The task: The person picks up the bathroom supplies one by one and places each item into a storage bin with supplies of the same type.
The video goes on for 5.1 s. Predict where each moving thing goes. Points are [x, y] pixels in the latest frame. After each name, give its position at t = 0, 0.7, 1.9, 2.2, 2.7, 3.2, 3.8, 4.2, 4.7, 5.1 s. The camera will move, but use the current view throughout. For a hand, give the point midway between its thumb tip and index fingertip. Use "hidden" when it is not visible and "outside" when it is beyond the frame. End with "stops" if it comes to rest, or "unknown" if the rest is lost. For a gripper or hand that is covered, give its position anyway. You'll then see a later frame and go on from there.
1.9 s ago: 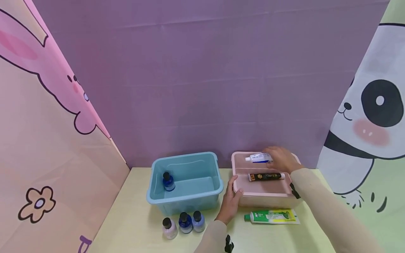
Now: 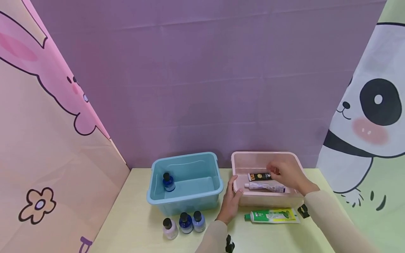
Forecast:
right hand: [261, 171] [264, 190] [258, 215] [257, 214] [257, 213] [258, 215] [260, 217] [263, 215] [264, 212] [264, 211]

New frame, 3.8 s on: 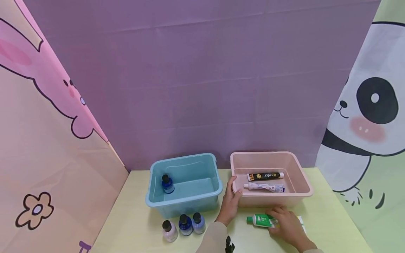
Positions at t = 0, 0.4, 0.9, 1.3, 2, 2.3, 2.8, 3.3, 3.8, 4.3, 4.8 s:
green and yellow toothpaste tube: [275, 222] [277, 219] [278, 217] [279, 215] [280, 214] [280, 212] [281, 211] [281, 209] [280, 207] [281, 204] [281, 199]
right hand: [260, 217] [263, 215] [264, 212] [264, 211] [265, 209] [265, 209] [266, 207] [266, 206] [266, 204] [267, 201] [267, 196]

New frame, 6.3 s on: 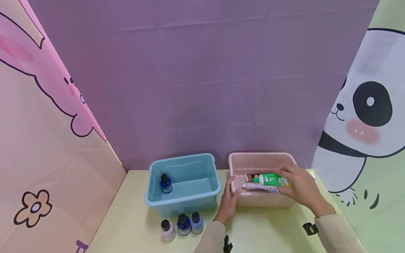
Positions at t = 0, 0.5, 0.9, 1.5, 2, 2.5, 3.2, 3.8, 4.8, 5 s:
green and yellow toothpaste tube: [282, 179] [282, 173] [281, 168] [277, 164] [273, 163] [272, 162] [271, 161] [268, 161] stops
right hand: [267, 178] [267, 172] [268, 168] [264, 164] [260, 164] [257, 163] [257, 162] [254, 162] [254, 165] [253, 165]

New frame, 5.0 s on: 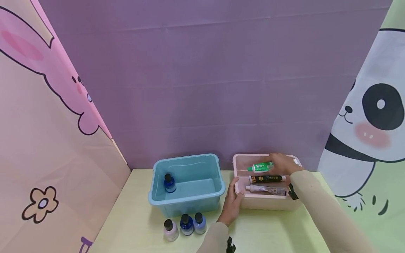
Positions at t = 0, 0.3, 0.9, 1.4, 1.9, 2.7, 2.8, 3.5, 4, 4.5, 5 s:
green and yellow toothpaste tube: [273, 166] [273, 168] [262, 186] stops
left hand: [234, 181] [234, 182] [234, 181] [234, 181] [233, 180] [230, 203] [230, 210] [212, 225] [182, 220] [166, 215] [168, 220]
right hand: [257, 167] [258, 168] [260, 166] [260, 167] [261, 180] [247, 190] [243, 190] [214, 185] [213, 178] stops

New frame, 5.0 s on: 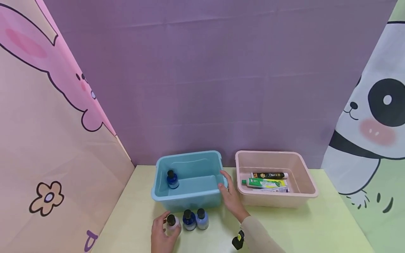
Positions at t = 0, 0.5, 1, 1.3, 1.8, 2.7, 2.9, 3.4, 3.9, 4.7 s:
pale pink bottle with black cap: [173, 225] [173, 226] [173, 225] [173, 225] [173, 224] [172, 225] [171, 225] [168, 220] [166, 217] [163, 212]
left hand: [170, 216] [170, 219] [170, 220] [170, 219] [170, 219] [170, 221] [168, 220] [166, 215] [164, 211] [162, 206]

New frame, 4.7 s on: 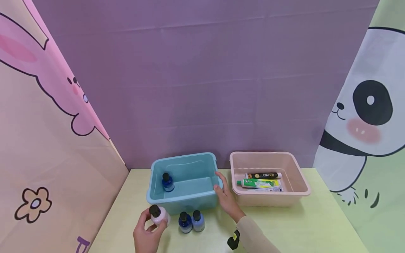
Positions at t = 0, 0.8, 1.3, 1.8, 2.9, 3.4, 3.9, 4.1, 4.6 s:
pale pink bottle with black cap: [159, 216] [158, 206] [158, 200] [160, 193] [163, 182] [164, 175] [167, 172] stops
left hand: [157, 209] [155, 200] [156, 193] [158, 187] [160, 178] [162, 172] [164, 168] [165, 167] [167, 165]

